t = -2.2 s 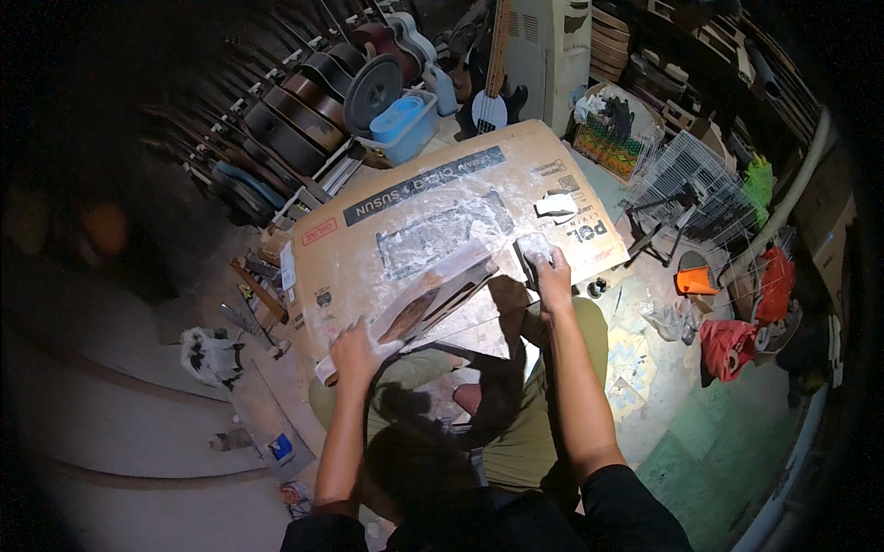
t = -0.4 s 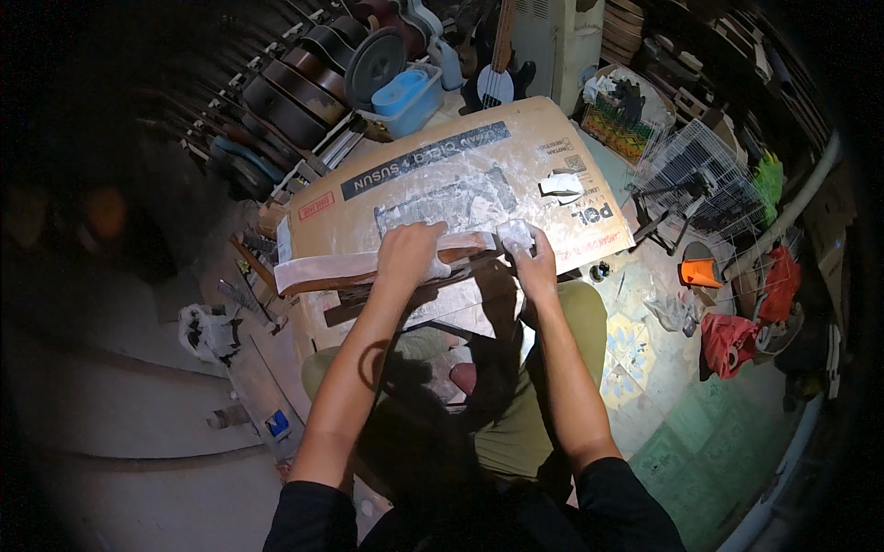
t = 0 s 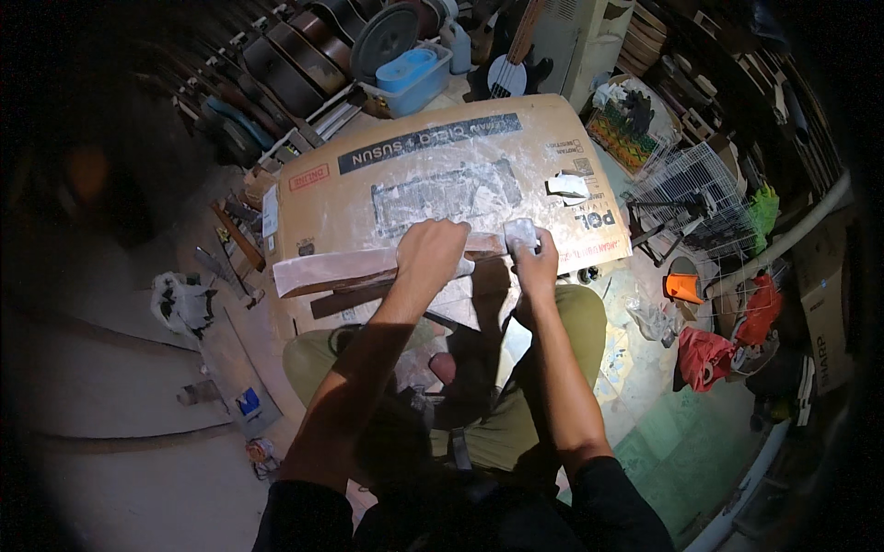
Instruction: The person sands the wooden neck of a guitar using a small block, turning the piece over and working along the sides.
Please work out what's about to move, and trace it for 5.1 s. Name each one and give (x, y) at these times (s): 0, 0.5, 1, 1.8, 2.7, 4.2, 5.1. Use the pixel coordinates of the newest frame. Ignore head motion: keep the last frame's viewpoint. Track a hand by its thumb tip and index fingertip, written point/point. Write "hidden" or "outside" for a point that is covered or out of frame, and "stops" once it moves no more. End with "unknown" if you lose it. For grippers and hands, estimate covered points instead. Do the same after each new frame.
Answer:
long wooden guitar piece: (384, 268) (391, 271) (393, 267) (388, 272) (389, 267) (380, 274) (384, 289)
small gray sanding block: (521, 236) (523, 235) (518, 235) (483, 254) (517, 240) (507, 234) (504, 235)
right hand: (508, 246)/(520, 235) (511, 244)/(522, 237) (508, 245)/(521, 238) (485, 252)/(503, 239) (503, 251)/(518, 242) (498, 246)/(515, 231) (496, 252)/(504, 233)

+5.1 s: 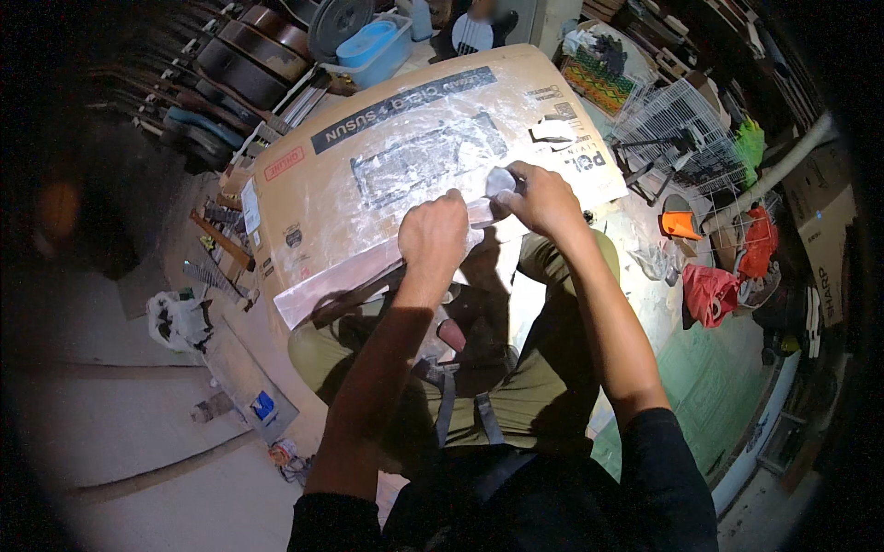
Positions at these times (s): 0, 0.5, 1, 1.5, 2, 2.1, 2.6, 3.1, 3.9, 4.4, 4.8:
small gray sanding block: (500, 185) (501, 187) (509, 193) (516, 205) (519, 210) (496, 220) (496, 225) (498, 223) (480, 234) (483, 232) (517, 205)
right hand: (494, 203)/(499, 183) (493, 207)/(503, 185) (494, 212)/(508, 191) (496, 227)/(512, 203) (497, 230)/(511, 210) (494, 232)/(508, 212) (495, 236)/(514, 218) (495, 233)/(509, 216) (486, 239)/(502, 221) (489, 238)/(506, 212) (498, 219)/(514, 197)

